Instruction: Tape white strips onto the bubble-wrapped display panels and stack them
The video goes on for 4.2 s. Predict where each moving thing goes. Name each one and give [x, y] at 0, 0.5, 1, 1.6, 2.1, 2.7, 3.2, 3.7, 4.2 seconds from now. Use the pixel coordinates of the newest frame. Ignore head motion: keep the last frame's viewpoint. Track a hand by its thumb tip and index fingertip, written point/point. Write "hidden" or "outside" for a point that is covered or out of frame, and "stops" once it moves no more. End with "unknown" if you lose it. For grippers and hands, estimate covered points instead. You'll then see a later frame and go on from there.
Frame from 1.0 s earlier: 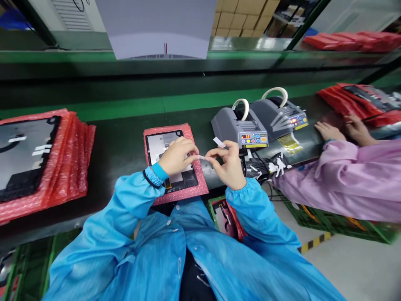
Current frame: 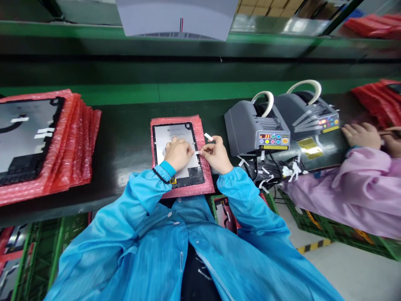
display panel on red bubble wrap: [179, 156] [179, 156] [179, 156] [179, 156] [179, 156] [179, 156] [177, 156] outside [18, 148]
white tape strip: [209, 137] [206, 138] [201, 141] [197, 147] [196, 149] [192, 149] hidden hidden hidden
left hand: [192, 151]/[189, 157] [193, 152]/[189, 157] [187, 141]/[186, 142] [192, 144]/[188, 149] [192, 146]/[189, 151] [166, 143]/[163, 139] [154, 153]/[151, 161] outside outside
right hand: [198, 151]/[210, 142] [199, 153]/[207, 142] [202, 144]/[205, 146] [197, 145]/[200, 148] [198, 147]/[198, 149] [196, 144]/[205, 145] [185, 142]/[192, 140] outside [74, 148]/[78, 144]

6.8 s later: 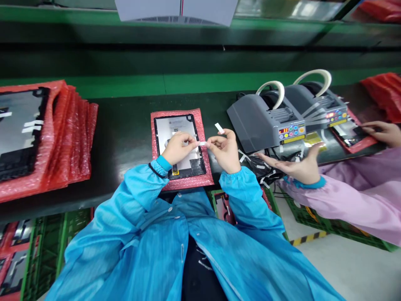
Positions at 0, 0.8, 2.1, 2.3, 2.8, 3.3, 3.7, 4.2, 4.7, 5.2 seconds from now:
display panel on red bubble wrap: [180, 149] [180, 149] [180, 149] [180, 149] [180, 149] [180, 149] [180, 148] [19, 127] outside outside
white tape strip: [219, 128] [210, 131] [197, 139] [196, 141] [197, 141] [194, 143] hidden hidden hidden hidden
left hand: [198, 143]/[193, 147] [194, 143]/[191, 149] [192, 137]/[189, 143] [192, 138]/[189, 143] [192, 140]/[188, 142] [172, 139]/[172, 137] [154, 145]/[156, 149] outside outside [167, 154]/[162, 147]
right hand: [204, 142]/[220, 135] [200, 144]/[211, 135] [198, 138]/[200, 140] [199, 139]/[200, 142] [200, 139]/[202, 143] [207, 146]/[199, 142] [202, 136]/[202, 137] [57, 85]/[68, 85] [65, 143]/[74, 139] [292, 148]/[282, 156]

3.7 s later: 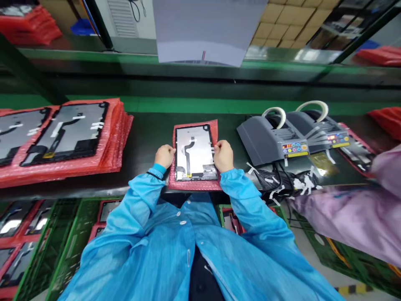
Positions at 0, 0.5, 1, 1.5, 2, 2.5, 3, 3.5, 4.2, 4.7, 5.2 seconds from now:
display panel on red bubble wrap: [195, 154] [106, 122] [78, 128] stops
white tape strip: hidden hidden hidden [290, 161] [222, 147] [193, 144] stops
white tape strip: hidden hidden hidden hidden hidden hidden hidden hidden [290, 159] [306, 159] [315, 158]
left hand: [173, 150]/[174, 153] [54, 128]/[56, 112] [36, 129]/[37, 121] [183, 158]/[179, 152] [188, 153]/[192, 149] [193, 160]/[196, 150] [193, 160]/[195, 150] [191, 154]/[193, 145] [203, 149]/[200, 142] [204, 149]/[204, 144] [216, 152]/[215, 148]
right hand: [214, 146]/[214, 147] [129, 100]/[132, 100] [118, 137]/[122, 136] [296, 160]/[288, 168] [227, 148]/[227, 152] [196, 143]/[195, 145] [193, 144]/[199, 144] [231, 165]/[231, 177] [299, 156]/[285, 163] [306, 159]/[302, 165] [290, 158]/[308, 162]

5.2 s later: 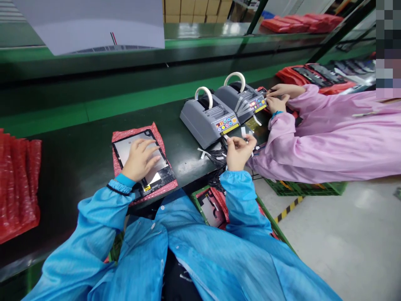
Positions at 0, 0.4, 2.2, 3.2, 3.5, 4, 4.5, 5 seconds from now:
white tape strip: [244, 132] [178, 140] [164, 166] [168, 142] [167, 142] [164, 144] [160, 151] [159, 151]
white tape strip: [227, 138] [173, 157] [160, 180] [162, 158] stops
left hand: [160, 155]/[161, 149] [171, 155]/[168, 159] [155, 184]/[159, 185] [158, 158]/[158, 162] [159, 158]/[158, 163] [151, 153]/[151, 152] [155, 152]/[154, 155] [152, 149]/[152, 155]
right hand: [227, 138]/[241, 137] [172, 156]/[180, 145] [159, 190]/[173, 164] [164, 156]/[171, 145] [164, 157]/[169, 145] [162, 155]/[167, 145] [160, 151]/[163, 149] [161, 150]/[163, 151]

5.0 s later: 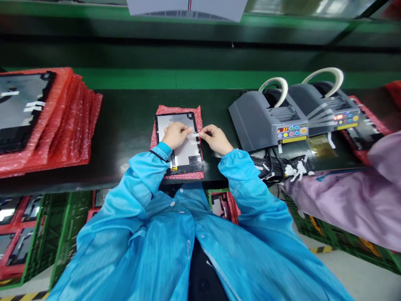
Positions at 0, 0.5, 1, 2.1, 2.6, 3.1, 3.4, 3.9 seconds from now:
display panel on red bubble wrap: [179, 144] [179, 144] [179, 144] [176, 145] [161, 146] outside [2, 123] [16, 126]
left hand: [191, 130]/[188, 136] [192, 134]/[190, 137] [192, 136]/[189, 141] [151, 142]/[151, 145] [148, 156]/[144, 145] outside outside outside
right hand: [199, 134]/[201, 136] [198, 135]/[200, 137] [198, 138]/[198, 139] [191, 125]/[196, 130] unknown

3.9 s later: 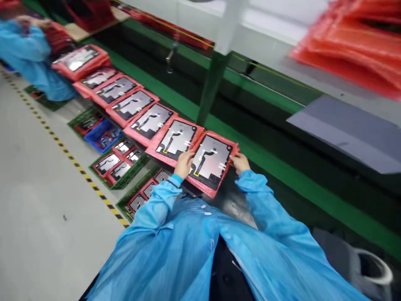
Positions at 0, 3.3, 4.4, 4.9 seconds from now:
bundle of bubble-wrapped display panels: hidden [327, 285] [282, 232] [279, 229]
left hand: [191, 161]/[195, 156] [307, 260]/[307, 253] [274, 209]/[270, 210] [262, 195]/[257, 187]
right hand: [229, 157]/[231, 155] outside [289, 244]/[289, 247] [315, 275]/[306, 271]

